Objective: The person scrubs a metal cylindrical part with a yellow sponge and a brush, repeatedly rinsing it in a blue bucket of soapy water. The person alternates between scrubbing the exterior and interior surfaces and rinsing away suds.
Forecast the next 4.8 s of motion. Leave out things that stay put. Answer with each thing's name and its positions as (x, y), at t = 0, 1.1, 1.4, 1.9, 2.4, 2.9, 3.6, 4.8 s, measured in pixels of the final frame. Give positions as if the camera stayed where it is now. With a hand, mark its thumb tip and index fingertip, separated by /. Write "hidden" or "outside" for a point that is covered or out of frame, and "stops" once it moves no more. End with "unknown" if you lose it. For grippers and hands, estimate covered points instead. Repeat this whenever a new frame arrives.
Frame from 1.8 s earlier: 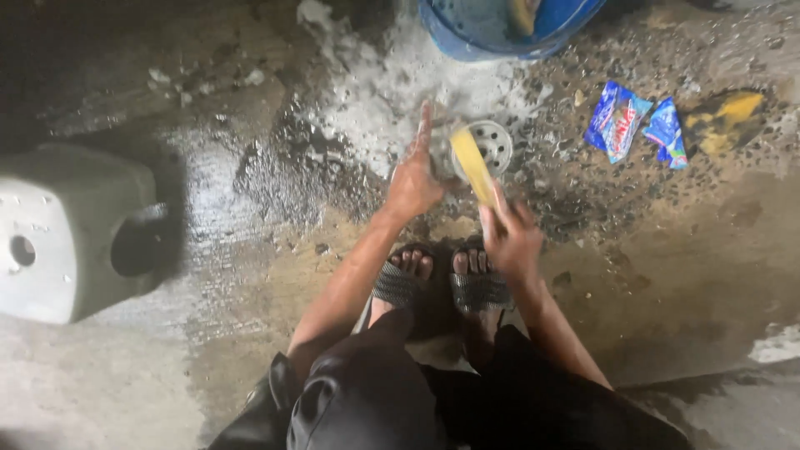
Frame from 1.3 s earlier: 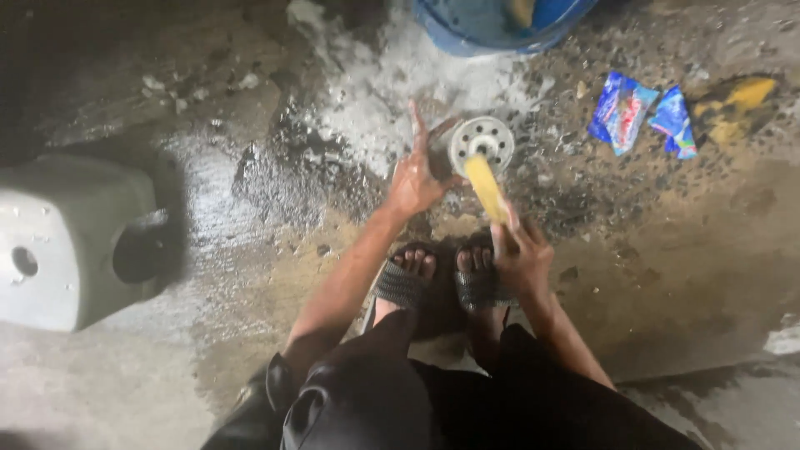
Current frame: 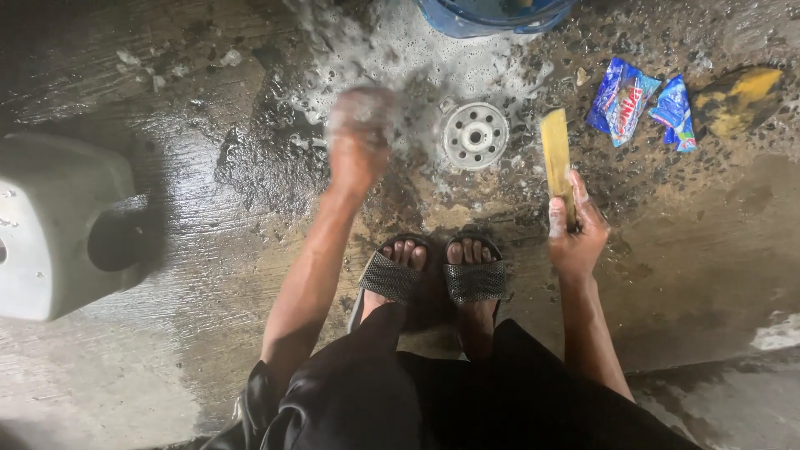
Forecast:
yellow wooden scrub brush: (558, 162) (619, 85) (542, 85) (542, 76) (551, 78) (579, 87) (498, 114) (459, 160)
blue plastic bucket: (496, 10) (501, 13) (539, 51) (559, 68) (560, 67) (524, 33) outside outside
left hand: (363, 113)/(357, 68) outside (475, 110)/(419, 24) (486, 152)/(458, 75) (494, 153)/(460, 72) (485, 61)/(420, 3) (462, 113)/(467, 105) (428, 109)/(418, 73)
right hand: (556, 201)/(569, 176) (606, 159)/(640, 113) (555, 128)/(568, 78) (551, 113)/(541, 128) (548, 101)/(537, 115) (602, 135)/(571, 110) (496, 175)/(507, 150) (469, 193)/(480, 158)

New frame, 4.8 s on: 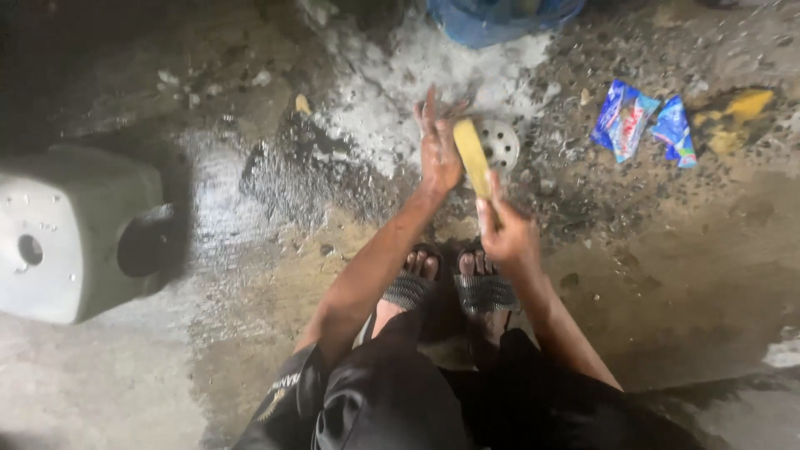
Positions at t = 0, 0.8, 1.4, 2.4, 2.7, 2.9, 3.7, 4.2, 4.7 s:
yellow wooden scrub brush: (475, 165) (704, 47) (559, 42) (557, 143) (541, 124) (534, 123) (536, 67) (531, 138) (540, 53)
metal cylindrical part with holes: (491, 146) (495, 146) (495, 146) (499, 101) (514, 92) (517, 84) (505, 83) (526, 75) (523, 78)
blue plastic bucket: (504, 15) outside (569, 43) outside stops
left hand: (447, 118)/(437, 86) outside (518, 90)/(482, 22) (514, 82)/(499, 89) (507, 54)/(518, 69) (505, 58)/(508, 56) (498, 58)/(510, 71) (509, 45)/(512, 84) (507, 45)/(512, 73)
right hand: (485, 197)/(495, 164) (658, 75)/(721, 5) (558, 80)/(555, 100) (565, 180)/(542, 177) (532, 172)/(545, 146) (533, 170)/(546, 141) (547, 105)/(553, 75) (536, 168)/(546, 145) (545, 108)/(560, 79)

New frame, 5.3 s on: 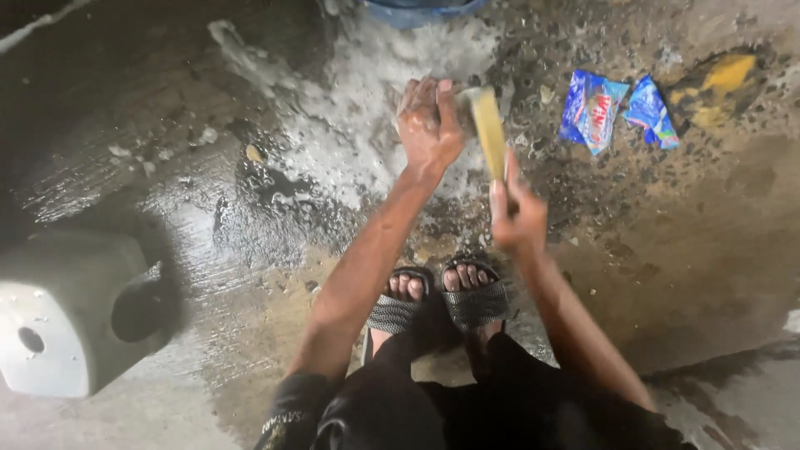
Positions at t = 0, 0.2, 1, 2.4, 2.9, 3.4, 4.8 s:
yellow wooden scrub brush: (490, 140) (477, 123) (485, 162) (502, 146) hidden hidden (495, 200)
metal cylindrical part with holes: (462, 112) (460, 113) (460, 108) (477, 127) (447, 135) (448, 136) (472, 160)
left hand: (443, 84)/(461, 104) (441, 88)/(454, 110) (425, 88)/(444, 100) (443, 88)/(464, 103) (467, 140)/(442, 88) (459, 155)/(422, 106) (484, 153)/(483, 149)
right hand: (499, 186)/(508, 155) (486, 170)/(496, 140) (489, 193)/(492, 164) (507, 183)/(487, 203) unknown

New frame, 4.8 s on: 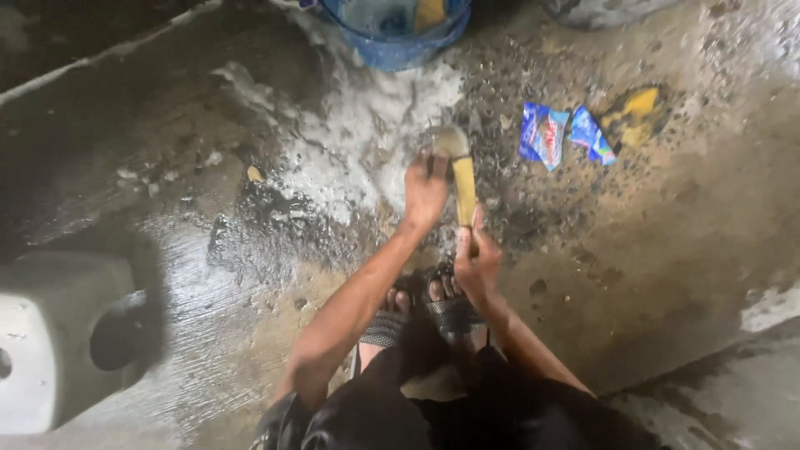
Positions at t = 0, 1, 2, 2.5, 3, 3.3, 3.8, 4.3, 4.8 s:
yellow wooden scrub brush: (465, 198) (459, 153) (467, 140) (563, 123) (446, 70) (461, 57) (461, 61) (480, 75) (495, 152)
metal cylindrical part with holes: (444, 150) (441, 137) (451, 131) (461, 161) (461, 161) (461, 161) (461, 161) (461, 161) (471, 146)
blue plastic bucket: (395, 22) (395, 22) (395, 22) (395, 22) (448, 38) (474, 49) (469, 49) (449, 46) outside
left hand: (453, 148)/(452, 151) (431, 136)/(437, 119) (431, 132)/(436, 108) (398, 70)/(365, 54) (431, 103)/(372, 39) (433, 123)/(402, 70) (441, 109)/(398, 62) (429, 94)/(371, 51) (459, 116)/(466, 151)
right hand: (466, 221)/(474, 201) (472, 199)/(476, 171) (478, 184)/(482, 158) (572, 165)/(572, 136) (466, 87)/(477, 73) (461, 97)/(469, 89) (460, 85)/(471, 90) (498, 104)/(483, 105) (500, 183)/(498, 169)

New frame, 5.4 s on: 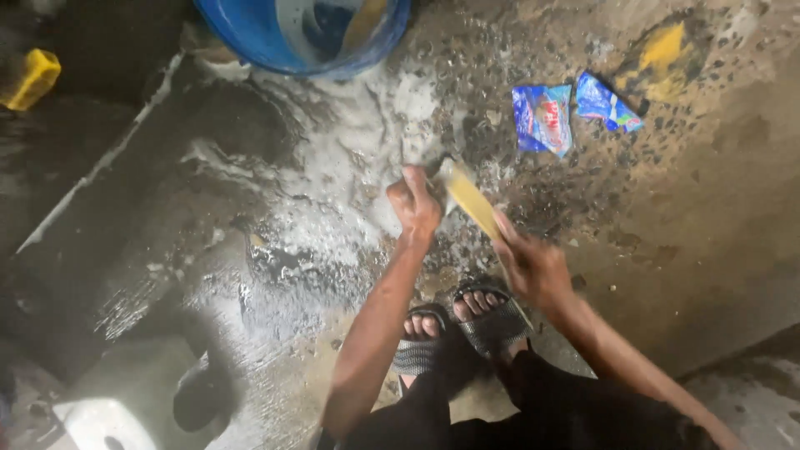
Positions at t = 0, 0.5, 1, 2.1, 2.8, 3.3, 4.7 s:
yellow wooden scrub brush: (475, 206) (470, 159) (467, 170) (459, 174) (454, 158) (494, 192) (520, 209)
metal cylindrical part with holes: (438, 185) (442, 178) (437, 180) (424, 191) (444, 192) (443, 189) (443, 208)
left hand: (412, 162)/(435, 193) (431, 162)/(434, 187) (428, 162)/(433, 182) (419, 171)/(427, 192) (417, 191)/(422, 205) (418, 199)/(423, 203) (421, 211)/(429, 223)
right hand: (493, 232)/(485, 202) (492, 195)/(483, 177) (495, 207)/(491, 189) (477, 205)/(469, 190) (475, 184)/(462, 180) (509, 206)/(513, 235) (527, 244)/(526, 216)

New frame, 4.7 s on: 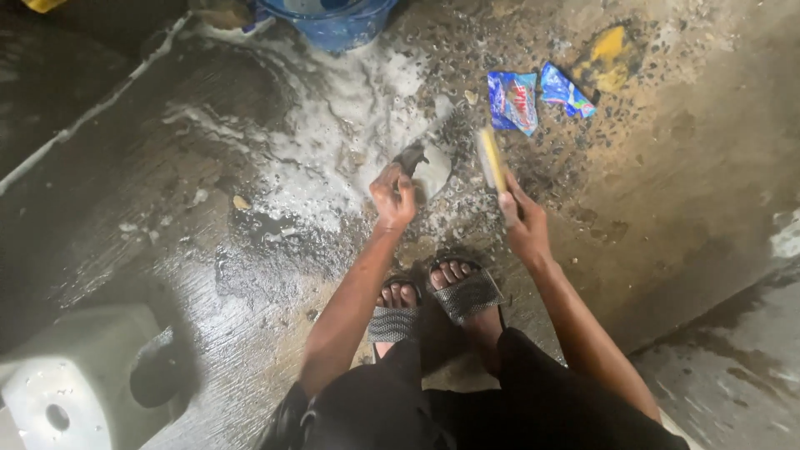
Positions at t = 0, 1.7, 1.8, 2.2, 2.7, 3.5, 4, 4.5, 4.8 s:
yellow wooden scrub brush: (494, 167) hidden (408, 41) (412, 42) (435, 70) (455, 161) (427, 167) (416, 167) (413, 147)
metal cylindrical part with holes: (425, 169) (383, 206) (383, 206) (383, 206) (383, 206) (388, 203) (404, 163) (392, 167) (390, 164)
blue plastic bucket: (328, 15) (395, 55) (398, 57) (401, 62) (390, 74) hidden hidden (341, 25) (341, 25)
left hand: (406, 170)/(412, 186) (371, 101)/(310, 49) (374, 102)/(313, 49) (370, 105)/(308, 60) (372, 71)/(347, 49) (380, 182)/(397, 189) (383, 167)/(398, 164) (389, 165)/(403, 164) (391, 163)/(409, 168)

